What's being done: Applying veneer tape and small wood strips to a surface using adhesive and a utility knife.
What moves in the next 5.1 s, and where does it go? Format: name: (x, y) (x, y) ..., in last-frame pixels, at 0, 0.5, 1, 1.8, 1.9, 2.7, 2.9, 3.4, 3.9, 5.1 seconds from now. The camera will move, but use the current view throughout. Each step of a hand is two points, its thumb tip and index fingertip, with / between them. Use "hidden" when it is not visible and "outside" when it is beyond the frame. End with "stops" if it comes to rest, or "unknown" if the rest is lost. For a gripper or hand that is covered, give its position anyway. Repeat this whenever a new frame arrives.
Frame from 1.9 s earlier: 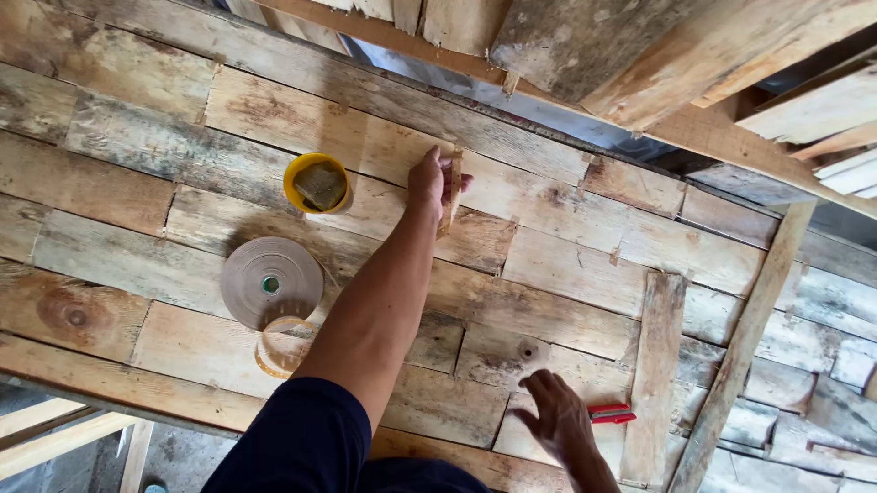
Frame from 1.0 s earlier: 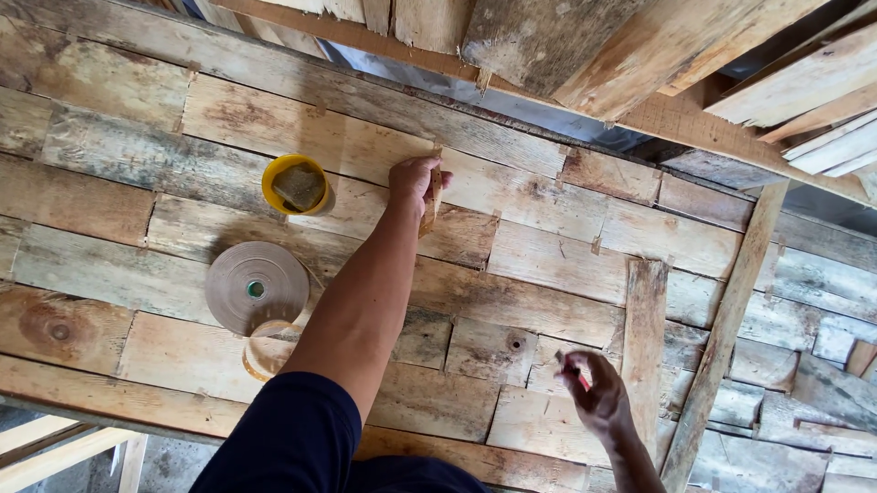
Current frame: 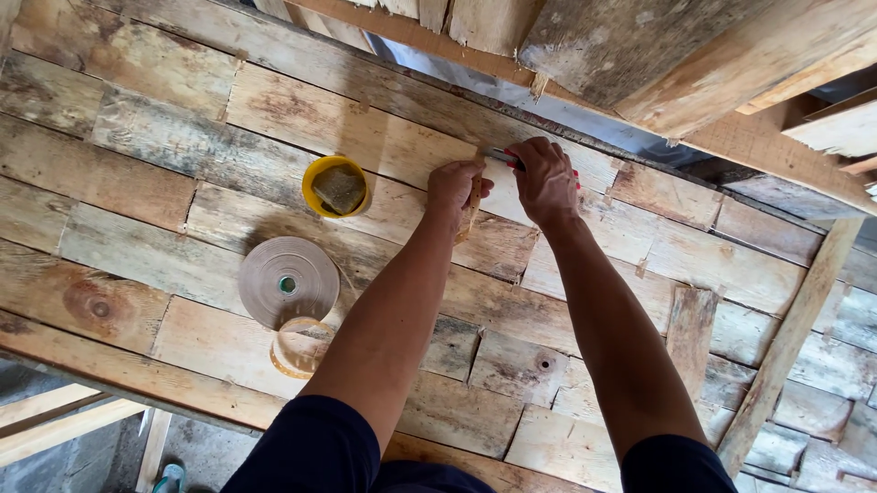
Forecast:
red utility knife: (529, 166) (529, 158) (527, 154) (535, 284) (512, 305) (475, 311) stops
strip of brown veneer tape: (471, 200) (474, 199) (474, 200) (460, 196) (451, 200) (302, 388) (285, 399) (262, 396) (291, 330) (268, 318)
left hand: (480, 164)/(484, 166) (482, 161)/(487, 163) (479, 162)/(482, 165) (444, 158)/(462, 164) (435, 169)/(455, 172) (267, 393)/(303, 370) (244, 407)/(288, 380) (218, 399)/(268, 371) (220, 315)/(295, 303) (202, 248)/(284, 240)
right hand: (514, 169)/(510, 151) (512, 159)/(503, 146) (512, 156)/(501, 143) (511, 276)/(506, 275) (492, 300)/(488, 297) (472, 131)/(491, 148) (466, 114)/(492, 150) (464, 127)/(498, 135) (416, 199)/(418, 184) (272, 312)/(269, 292)

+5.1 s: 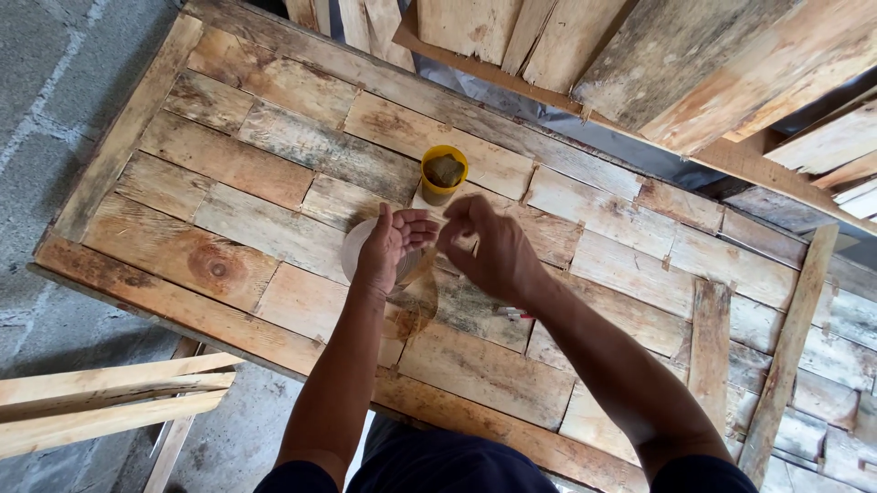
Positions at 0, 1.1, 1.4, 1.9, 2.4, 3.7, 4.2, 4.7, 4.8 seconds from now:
strip of brown veneer tape: (426, 256) (432, 174) (434, 176) (437, 167) (461, 114) (435, 170) (433, 181) (399, 231) (389, 257)
left hand: (381, 204)/(423, 213) (436, 168)/(411, 132) (441, 174)/(436, 144) (442, 173)/(442, 149) (443, 173)/(438, 148) (435, 177)/(438, 183) (433, 182)/(436, 186) (399, 241)/(402, 245) (387, 269)/(392, 273)
right hand: (449, 237)/(456, 217) (438, 159)/(442, 134) (435, 158)/(441, 134) (436, 140)/(438, 120) (491, 47)/(494, 29) (451, 154)/(442, 135) (431, 161)/(455, 128) (513, 199)/(511, 195) (532, 251)/(526, 244)

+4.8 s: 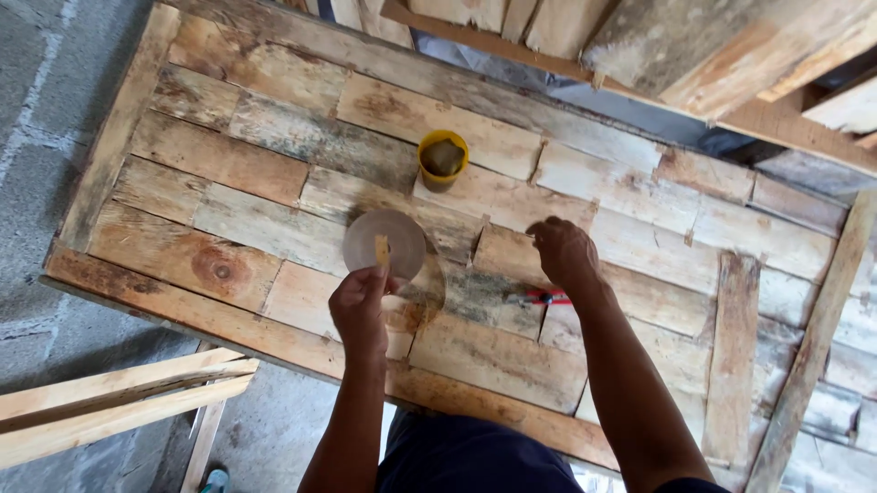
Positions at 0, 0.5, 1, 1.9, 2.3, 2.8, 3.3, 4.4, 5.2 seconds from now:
red utility knife: (548, 297) (553, 319) (618, 333) (703, 471) (710, 454) stops
strip of brown veneer tape: (382, 257) (430, 338) (532, 385) (655, 456) (632, 453) (667, 472) outside outside outside
short wide veneer piece with dark end: (732, 359) (732, 359) (732, 359) (732, 359) (731, 373) (790, 399) (808, 416) outside outside
long narrow veneer strip: (817, 342) (817, 342) (817, 342) (817, 342) (817, 342) (817, 342) (817, 342) (874, 473) outside
left hand: (381, 271)/(387, 274) (425, 349)/(429, 348) (533, 402)/(531, 394) (658, 474)/(652, 467) (633, 468)/(629, 463) (670, 487)/(665, 483) outside outside outside
right hand: (536, 242)/(530, 234) (553, 315)/(550, 305) (600, 329)/(605, 323) (709, 484)/(715, 464) (736, 460)/(780, 450) (789, 482)/(844, 483) (795, 475)/(859, 477) outside outside

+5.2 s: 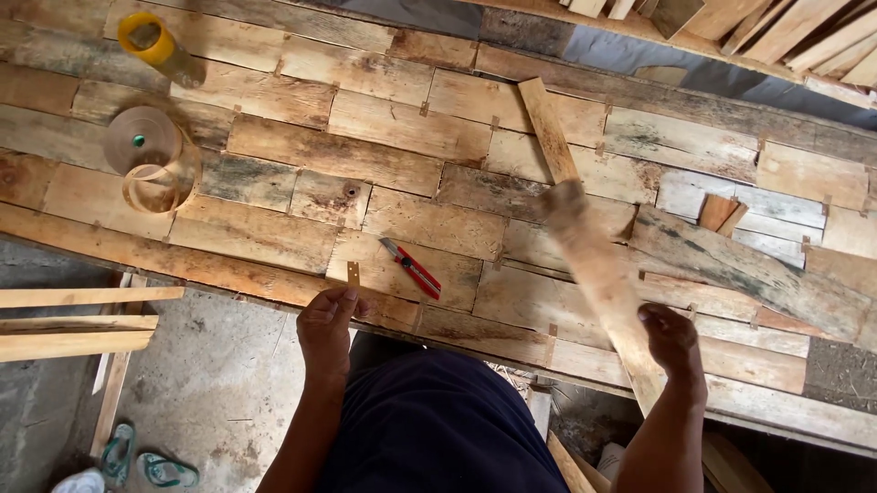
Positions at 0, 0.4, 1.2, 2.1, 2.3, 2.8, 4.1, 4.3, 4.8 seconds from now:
strip of brown veneer tape: (354, 279) (333, 266) (308, 256) (286, 272) (287, 268) (284, 263) (307, 246) stops
short wide veneer piece with dark end: (600, 274) (535, 289) stops
long narrow veneer strip: (592, 246) (580, 228) (629, 74) outside outside outside outside outside outside
left hand: (353, 291)/(358, 291) (333, 279)/(337, 278) (308, 267)/(314, 267) (285, 284)/(293, 282) (287, 281)/(294, 279) (283, 276)/(291, 274) (307, 256)/(315, 257) stops
right hand: (642, 313)/(636, 309) (598, 282)/(614, 271) (664, 186)/(653, 185) outside outside outside outside outside outside

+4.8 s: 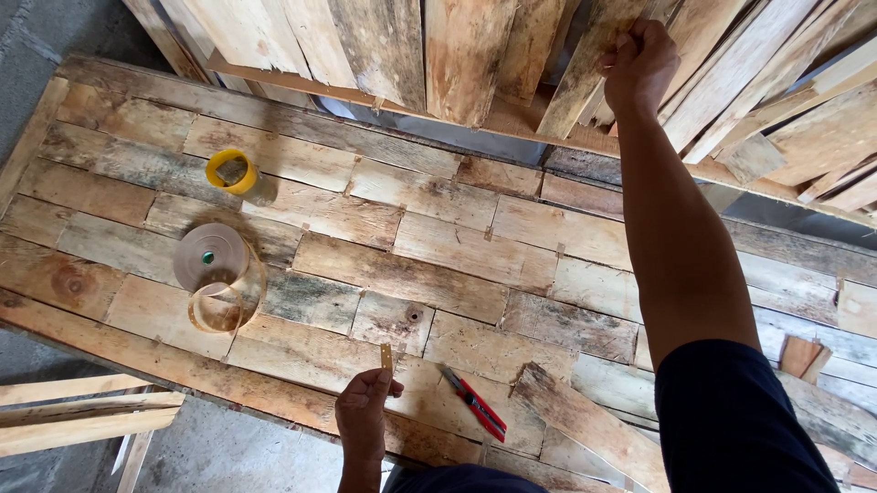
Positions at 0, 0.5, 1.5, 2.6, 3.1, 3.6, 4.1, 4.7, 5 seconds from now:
strip of brown veneer tape: (386, 362) (393, 356) (533, 253) (553, 203) stops
long narrow veneer strip: (589, 55) (579, 60) (583, 97) stops
left hand: (385, 373)/(390, 372) (392, 370)/(396, 370) (531, 263)/(532, 265) (552, 201)/(553, 205) (550, 198)/(553, 208) (551, 199)/(554, 207) (548, 201)/(551, 211) stops
right hand: (632, 31)/(621, 26) (612, 50)/(616, 46) (541, 238)/(537, 238) (562, 174)/(562, 182) (561, 166)/(565, 173) (559, 172)/(564, 179) (552, 171)/(561, 177) (554, 172)/(560, 180) (557, 173)/(568, 176)

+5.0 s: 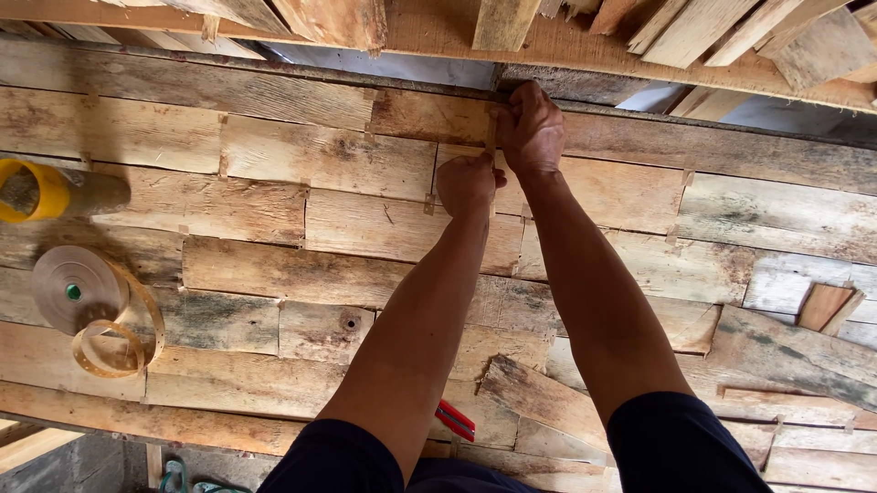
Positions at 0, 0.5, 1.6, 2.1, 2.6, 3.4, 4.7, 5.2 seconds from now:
right hand: (500, 102)/(516, 104) (501, 98)/(519, 104) (496, 133)/(514, 106) (501, 144)/(515, 113) (553, 151)/(546, 146) (540, 469)/(565, 417) (536, 158)/(512, 136) (524, 157)/(513, 138)

